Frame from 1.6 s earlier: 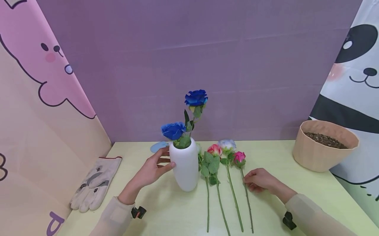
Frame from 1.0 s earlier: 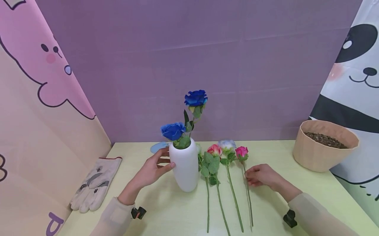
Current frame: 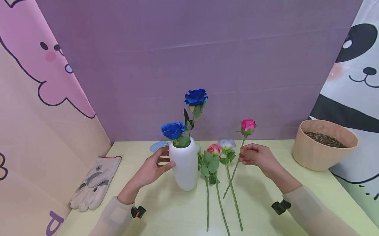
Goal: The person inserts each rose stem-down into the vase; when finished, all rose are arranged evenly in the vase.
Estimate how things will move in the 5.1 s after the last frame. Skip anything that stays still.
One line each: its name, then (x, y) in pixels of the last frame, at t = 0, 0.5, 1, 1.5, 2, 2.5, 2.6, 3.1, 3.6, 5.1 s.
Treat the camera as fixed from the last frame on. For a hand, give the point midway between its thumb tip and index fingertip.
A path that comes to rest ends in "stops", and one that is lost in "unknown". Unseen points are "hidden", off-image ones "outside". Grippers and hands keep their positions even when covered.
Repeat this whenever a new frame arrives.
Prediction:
hot pink rose: (247, 130) (253, 116) (260, 103) (263, 98) (258, 98) (237, 102) (236, 101) (234, 100) (231, 100) (215, 100)
right hand: (246, 150) (244, 136) (244, 124) (243, 118) (236, 117) (221, 122) (220, 122) (219, 122) (215, 124) (204, 127)

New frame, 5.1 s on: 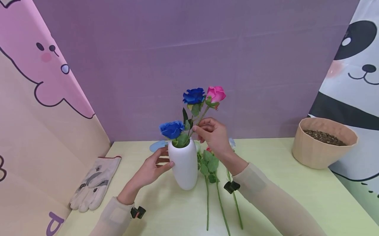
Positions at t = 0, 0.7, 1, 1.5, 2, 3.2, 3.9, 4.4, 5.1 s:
hot pink rose: (214, 99) (213, 102) (216, 105) (214, 104) (200, 104) (182, 139) stops
right hand: (203, 126) (200, 128) (200, 129) (201, 129) (195, 131) (200, 135) (215, 142) (225, 150) (234, 161)

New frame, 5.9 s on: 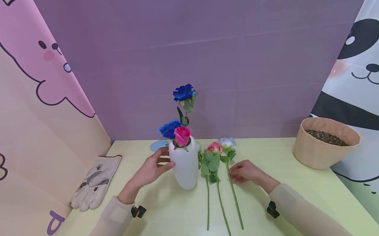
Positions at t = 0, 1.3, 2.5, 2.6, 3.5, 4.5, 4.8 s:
pale blue-white rose: (227, 146) (233, 132) (271, 105) (273, 104) (286, 100) (258, 93) (256, 93)
right hand: (235, 170) (234, 156) (245, 124) (246, 122) (249, 113) (221, 119) (218, 120)

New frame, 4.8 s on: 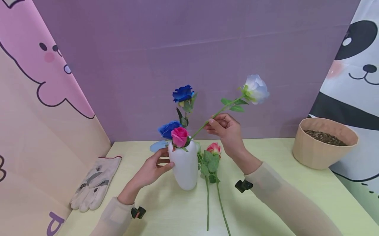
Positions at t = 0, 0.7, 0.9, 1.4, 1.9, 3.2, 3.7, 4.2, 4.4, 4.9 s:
pale blue-white rose: (252, 92) (241, 93) (238, 88) (224, 84) (225, 88) (211, 90) (201, 94) (202, 95) (201, 96) (195, 95)
right hand: (217, 120) (211, 121) (209, 120) (205, 121) (202, 123) (197, 123) (196, 127) stops

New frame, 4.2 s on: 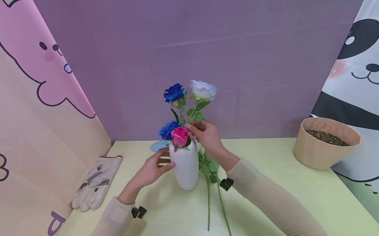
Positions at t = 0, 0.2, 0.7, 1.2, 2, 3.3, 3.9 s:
pale blue-white rose: (202, 94) (201, 96) (196, 95) (192, 99) (194, 113) stops
right hand: (195, 126) (195, 127) (196, 126) (195, 131) (202, 136) (222, 162) (224, 172)

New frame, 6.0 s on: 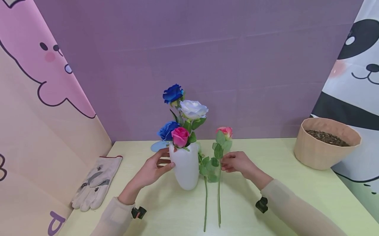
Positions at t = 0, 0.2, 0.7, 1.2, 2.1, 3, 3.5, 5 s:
coral pink leafy rose: (223, 139) (227, 133) (239, 116) (255, 108) (277, 101) (256, 103) (252, 99) (242, 92)
right hand: (227, 159) (229, 153) (236, 138) (243, 127) (251, 112) (231, 117) (229, 116) (220, 115)

